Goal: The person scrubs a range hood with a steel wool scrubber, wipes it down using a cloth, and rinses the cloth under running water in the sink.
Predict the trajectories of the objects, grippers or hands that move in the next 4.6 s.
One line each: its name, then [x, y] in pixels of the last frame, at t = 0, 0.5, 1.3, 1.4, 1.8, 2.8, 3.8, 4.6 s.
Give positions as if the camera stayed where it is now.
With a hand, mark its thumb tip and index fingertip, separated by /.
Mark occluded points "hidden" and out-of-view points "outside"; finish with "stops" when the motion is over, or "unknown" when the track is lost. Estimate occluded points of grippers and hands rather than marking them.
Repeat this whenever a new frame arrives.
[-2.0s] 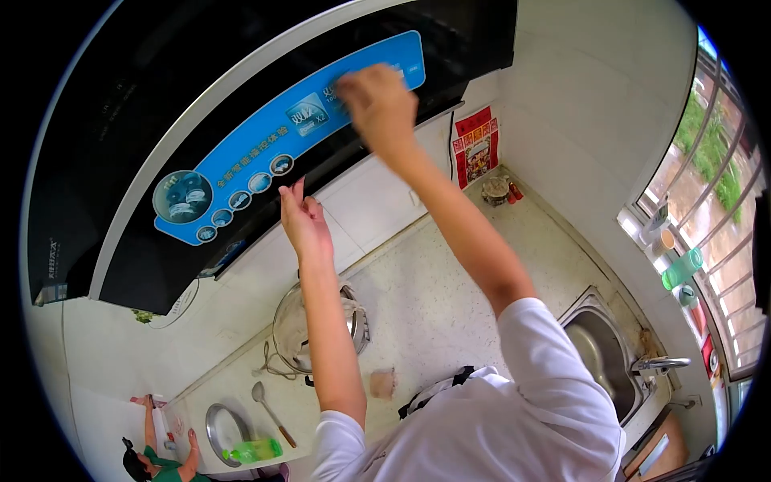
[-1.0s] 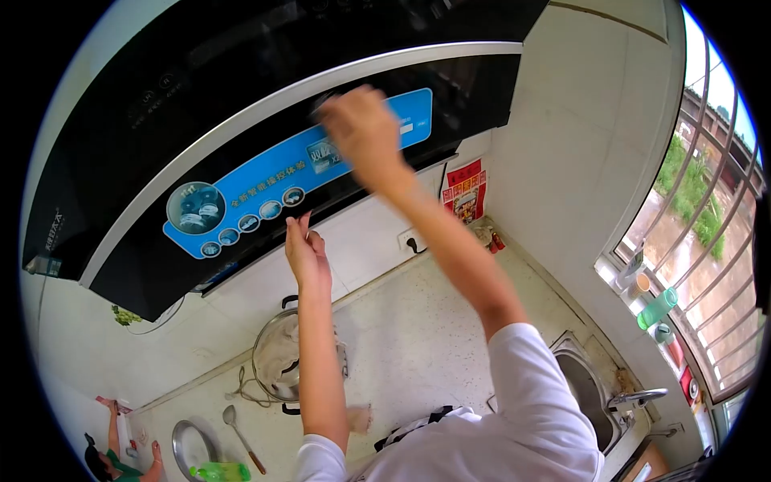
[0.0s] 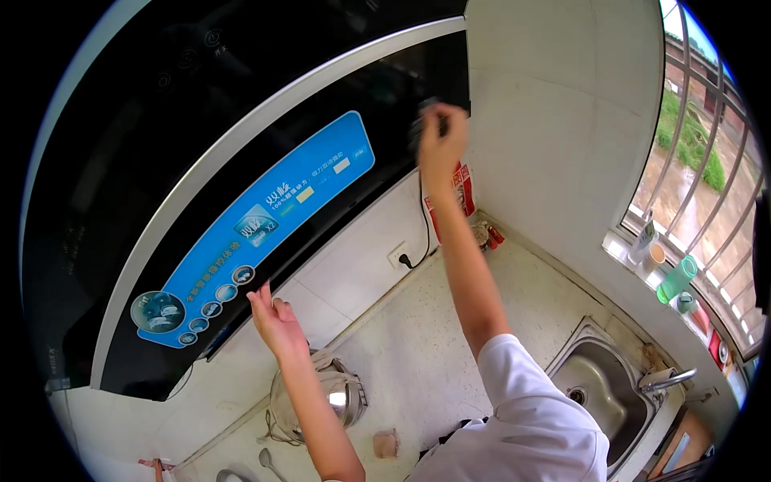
steel wool scrubber: [425, 123] [450, 60] [478, 61] [458, 82] [429, 117] [475, 129] [469, 112] [469, 137]
right hand: [430, 111]/[432, 112] [449, 50]/[450, 51] [478, 51]/[481, 51] [454, 78]/[458, 78] [426, 116]/[432, 114] [478, 122]/[485, 119] [473, 102]/[478, 103] [472, 124]/[477, 128]

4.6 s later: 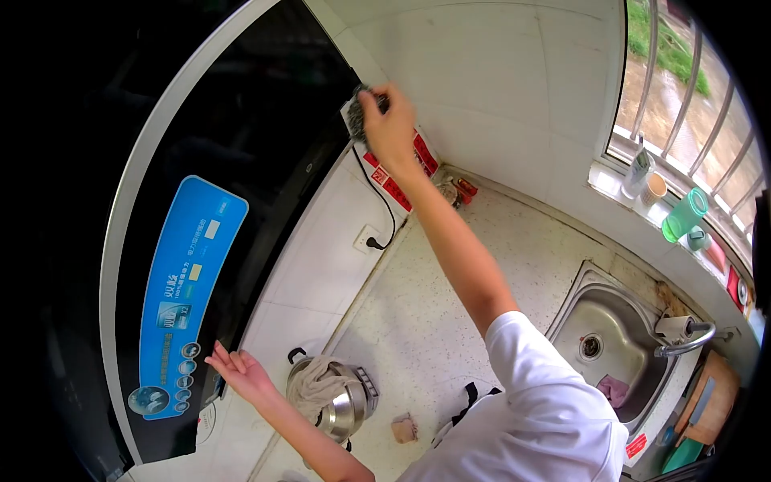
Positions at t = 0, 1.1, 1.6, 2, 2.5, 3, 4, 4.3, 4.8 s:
steel wool scrubber: [364, 113] [362, 89] [359, 99] [385, 111] [331, 153] [340, 147] [470, 315] stops
left hand: [203, 360]/[211, 340] [204, 361]/[214, 338] [205, 359]/[215, 338] [202, 360]/[211, 340] [201, 358]/[208, 341] [202, 358]/[210, 341] [407, 431]/[415, 423] [406, 439]/[411, 431] outside
right hand: [363, 96]/[372, 97] [358, 77]/[364, 75] [353, 89]/[359, 82] [394, 94]/[401, 88] [351, 135]/[352, 129] [357, 145]/[357, 141] [502, 355]/[506, 346] [580, 383]/[581, 381] [678, 348]/[694, 339]

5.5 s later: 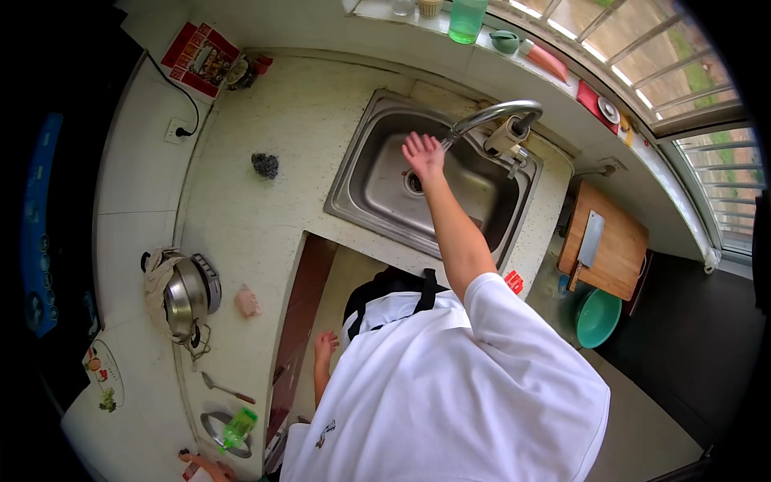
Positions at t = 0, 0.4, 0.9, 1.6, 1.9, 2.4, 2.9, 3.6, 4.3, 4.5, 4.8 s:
left hand: [326, 332]/[332, 330] [334, 347]/[339, 348] [330, 288]/[336, 289] [435, 139]/[446, 138] [445, 144]/[456, 141] stops
right hand: [432, 137]/[423, 133] [448, 131]/[431, 121] [437, 142]/[431, 142] [453, 145]/[455, 125] [450, 143]/[447, 130] [442, 138]/[444, 127] [446, 141]/[448, 127] [455, 143]/[461, 136] [445, 140]/[453, 132] [443, 134]/[453, 131] [443, 130]/[454, 136]

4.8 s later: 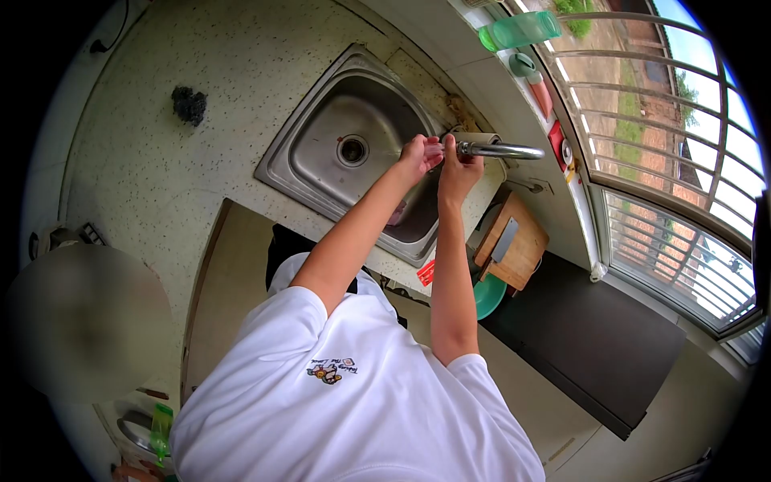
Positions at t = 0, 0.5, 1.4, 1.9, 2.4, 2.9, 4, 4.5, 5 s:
small pinkish-beige cloth: [152, 286] [152, 286] [152, 286] [152, 286] [152, 286] [152, 286] [150, 280] [154, 300] [64, 258]
faucet lever handle: [466, 171] [466, 171] [466, 171] [469, 168] [464, 167] [471, 156] [471, 156] [471, 156] hidden
left hand: [424, 137]/[435, 138] [406, 133]/[419, 132] [408, 132]/[417, 135] [348, 183]/[347, 167] [363, 198]/[359, 183] [383, 198]/[379, 180] [164, 292]/[145, 290] [164, 306]/[156, 302] [81, 354]/[65, 344]
right hand: [449, 138]/[456, 146] [430, 139]/[422, 136] [445, 165]/[438, 162] [469, 171]/[461, 174] [468, 173]/[460, 174] [436, 189]/[426, 184] [356, 232]/[355, 218] [181, 307]/[180, 284] [53, 257]/[54, 242]

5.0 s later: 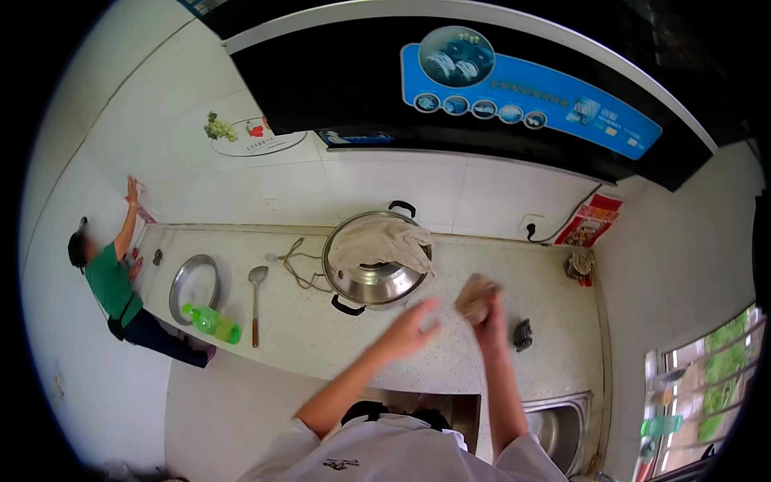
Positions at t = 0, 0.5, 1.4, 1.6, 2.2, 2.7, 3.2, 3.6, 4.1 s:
small pinkish-beige cloth: [477, 298] [620, 118] [215, 76] [248, 111] [250, 134] [242, 135] [229, 160] [280, 148] [297, 177]
left hand: [438, 323]/[438, 301] [291, 146]/[290, 122] [281, 171]/[286, 127] [273, 161]/[283, 131] [265, 155]/[282, 134] [257, 153]/[273, 129] [269, 150]/[287, 136] [263, 148]/[288, 135] [292, 189]/[299, 175]
right hand: [494, 296]/[483, 285] [612, 103]/[638, 114] [223, 95]/[197, 77] [257, 137]/[230, 121] [255, 153]/[238, 146] [245, 151]/[230, 139] [240, 168]/[224, 154] [288, 165]/[280, 142] [310, 168]/[320, 147]

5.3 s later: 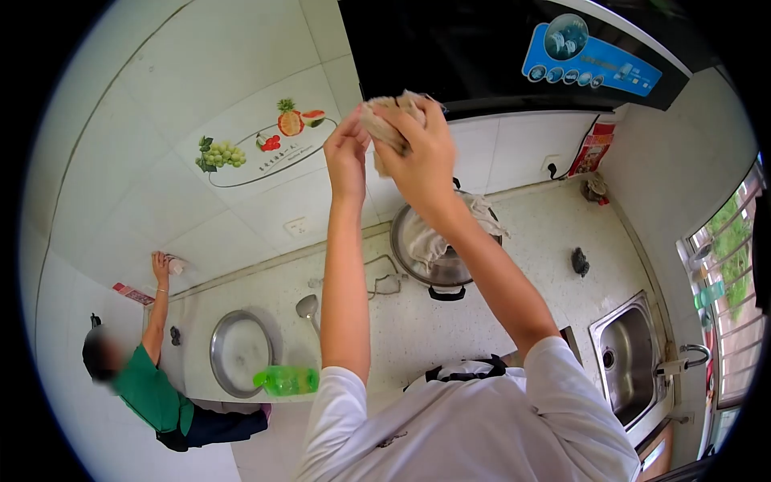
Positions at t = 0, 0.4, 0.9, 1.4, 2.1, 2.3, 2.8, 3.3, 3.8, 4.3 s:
small pinkish-beige cloth: [392, 124] [406, 138] [390, 119] [423, 176] [427, 212] [427, 212] [430, 206] [399, 98] [409, 95] [506, 90]
left hand: [360, 140]/[362, 108] [352, 137]/[362, 106] [351, 135]/[361, 104] [374, 116]/[366, 103] [371, 115]/[362, 106] [372, 114]/[363, 105] [372, 116]/[363, 105] [364, 122]/[364, 102] [364, 128]/[362, 103] [365, 135]/[353, 104]
right hand: [382, 139]/[382, 111] [400, 151]/[396, 129] [383, 138]/[380, 115] [413, 188]/[415, 164] [417, 218]/[422, 200] [417, 219]/[422, 201] [421, 213]/[427, 194] [395, 114]/[395, 97] [394, 118]/[394, 101] [490, 99]/[493, 91]

